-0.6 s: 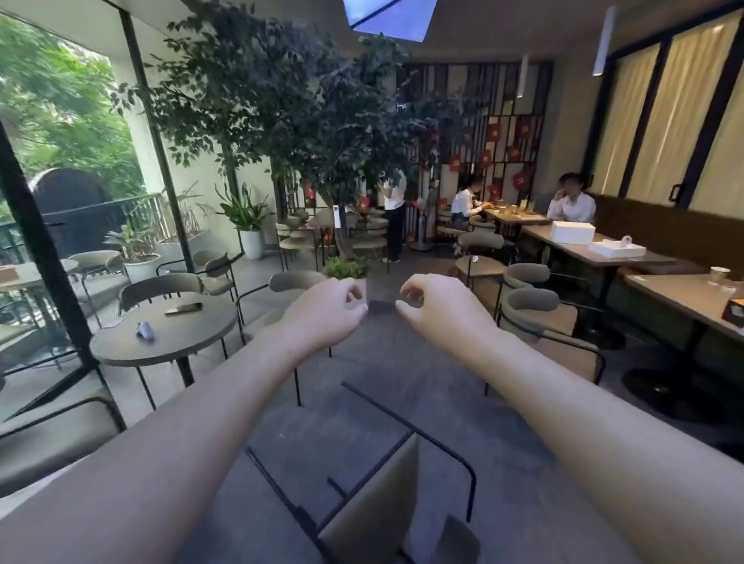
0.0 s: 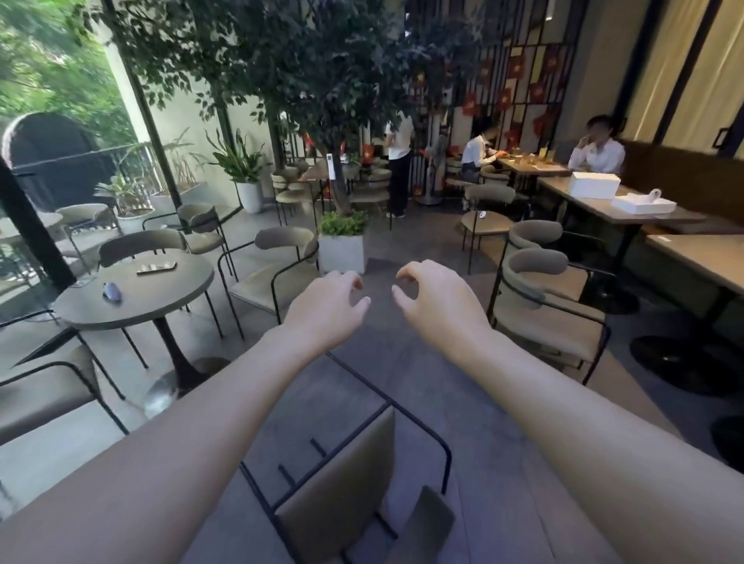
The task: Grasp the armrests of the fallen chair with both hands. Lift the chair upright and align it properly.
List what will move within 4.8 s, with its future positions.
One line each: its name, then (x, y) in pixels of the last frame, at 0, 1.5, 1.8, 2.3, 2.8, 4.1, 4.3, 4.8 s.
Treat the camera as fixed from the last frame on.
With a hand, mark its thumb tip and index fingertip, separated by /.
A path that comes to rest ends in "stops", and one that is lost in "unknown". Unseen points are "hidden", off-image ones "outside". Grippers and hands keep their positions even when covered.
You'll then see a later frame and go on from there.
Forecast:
grey padded armchair with black metal frame: (346, 488) (346, 488) (346, 488) (346, 488) (356, 507) (305, 412) (293, 397) (280, 371)
left hand: (369, 295)/(360, 287) (406, 503)/(400, 498) (400, 532)/(393, 530) (394, 545)/(388, 554) (394, 548)/(387, 561) (352, 471)/(351, 484) (345, 457)/(345, 470) (325, 428)/(329, 436)
right hand: (396, 284)/(400, 276) (419, 512)/(423, 512) (419, 547)/(426, 549) (411, 563)/(415, 557) outside/(411, 561) (350, 455)/(362, 463) (339, 438)/(352, 446) (319, 406)/(334, 410)

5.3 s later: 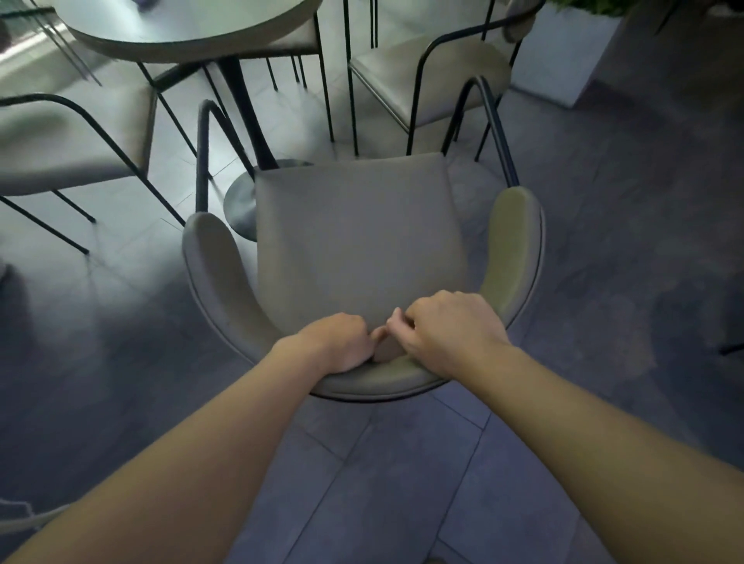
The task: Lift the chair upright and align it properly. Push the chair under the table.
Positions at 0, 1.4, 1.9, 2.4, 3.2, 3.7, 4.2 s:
grey padded armchair with black metal frame: (363, 250) (347, 206) (348, 224) (324, 259) (305, 227) (290, 198) (286, 191)
left hand: (389, 326)/(360, 349) (360, 244)/(341, 268) (347, 302)/(321, 285) (344, 356)/(321, 330) (310, 285)/(295, 273) (284, 237)/(272, 232) (280, 230)/(272, 226)
right hand: (389, 306)/(410, 320) (355, 245)/(384, 256) (378, 291)/(390, 279) (375, 339)/(389, 317) (344, 275)/(362, 260) (315, 230)/(332, 220) (309, 222)/(327, 215)

